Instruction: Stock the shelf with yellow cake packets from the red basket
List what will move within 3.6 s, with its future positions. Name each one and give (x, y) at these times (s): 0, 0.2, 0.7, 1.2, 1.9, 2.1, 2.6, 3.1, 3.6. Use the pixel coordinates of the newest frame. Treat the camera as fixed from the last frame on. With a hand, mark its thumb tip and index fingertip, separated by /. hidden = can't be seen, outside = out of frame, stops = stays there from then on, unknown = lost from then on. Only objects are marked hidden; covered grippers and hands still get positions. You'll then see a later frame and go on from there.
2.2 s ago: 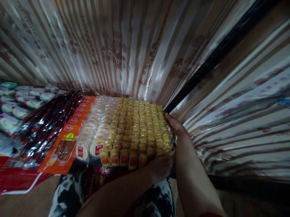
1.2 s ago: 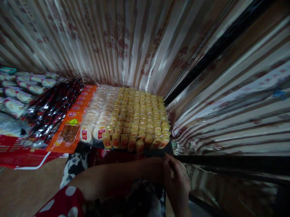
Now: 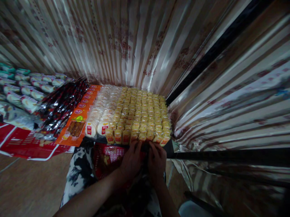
left hand: (138, 155)/(141, 142) (139, 153)/(142, 141) (138, 156)/(142, 143) (131, 157)/(133, 144) (134, 154)/(135, 142) (127, 157)/(129, 145) (116, 151)/(122, 140) (115, 149)/(121, 140) (114, 147)/(120, 139)
right hand: (151, 150)/(150, 143) (150, 148)/(148, 139) (154, 152)/(153, 142) (138, 156)/(136, 144) (139, 151)/(139, 141) (137, 152)/(135, 143) (137, 150)/(133, 140) stops

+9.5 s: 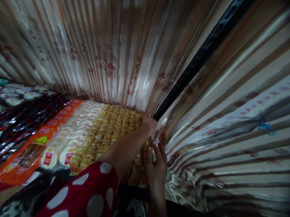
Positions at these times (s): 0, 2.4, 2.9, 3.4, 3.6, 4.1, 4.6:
yellow cake packet: hidden hidden (102, 191) (125, 169) (129, 163) (154, 129) hidden
left hand: (159, 122)/(157, 121) (85, 200)/(88, 196) (97, 194)/(101, 178) (119, 165)/(120, 152) (124, 157)/(124, 149) (153, 127)/(155, 120) (155, 130)/(157, 128)

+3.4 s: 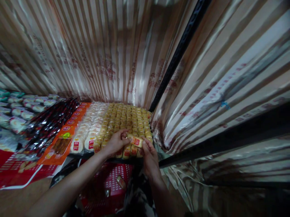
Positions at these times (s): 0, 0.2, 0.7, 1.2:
yellow cake packet: (135, 142) (137, 138) (152, 115) hidden
left hand: (131, 139)/(130, 132) (133, 134)/(133, 130) (151, 113)/(152, 109) (153, 117)/(154, 116)
right hand: (143, 141)/(142, 136) (146, 141)/(144, 136) (149, 139)/(151, 134) (148, 140)/(150, 135)

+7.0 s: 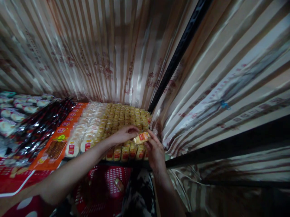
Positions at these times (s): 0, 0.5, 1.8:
yellow cake packet: (142, 138) (146, 130) hidden
left hand: (139, 135)/(140, 133) (147, 129)/(150, 123) (154, 120)/(153, 119)
right hand: (148, 137)/(148, 130) (154, 133)/(155, 128) (149, 139)/(149, 135)

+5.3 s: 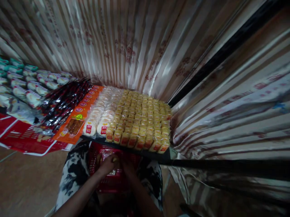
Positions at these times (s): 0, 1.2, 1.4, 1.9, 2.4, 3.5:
yellow cake packet: (115, 160) (155, 145) (158, 148) (164, 142) (172, 121) hidden
left hand: (117, 161)/(119, 160) (159, 148)/(155, 139) (160, 150)/(158, 142) (166, 143)/(163, 136) (170, 118)/(172, 112) unknown
right hand: (121, 155)/(120, 155) (166, 154)/(159, 147) (168, 152)/(159, 145) (170, 146)/(172, 137) (179, 138)/(177, 131) (167, 135)/(166, 129)

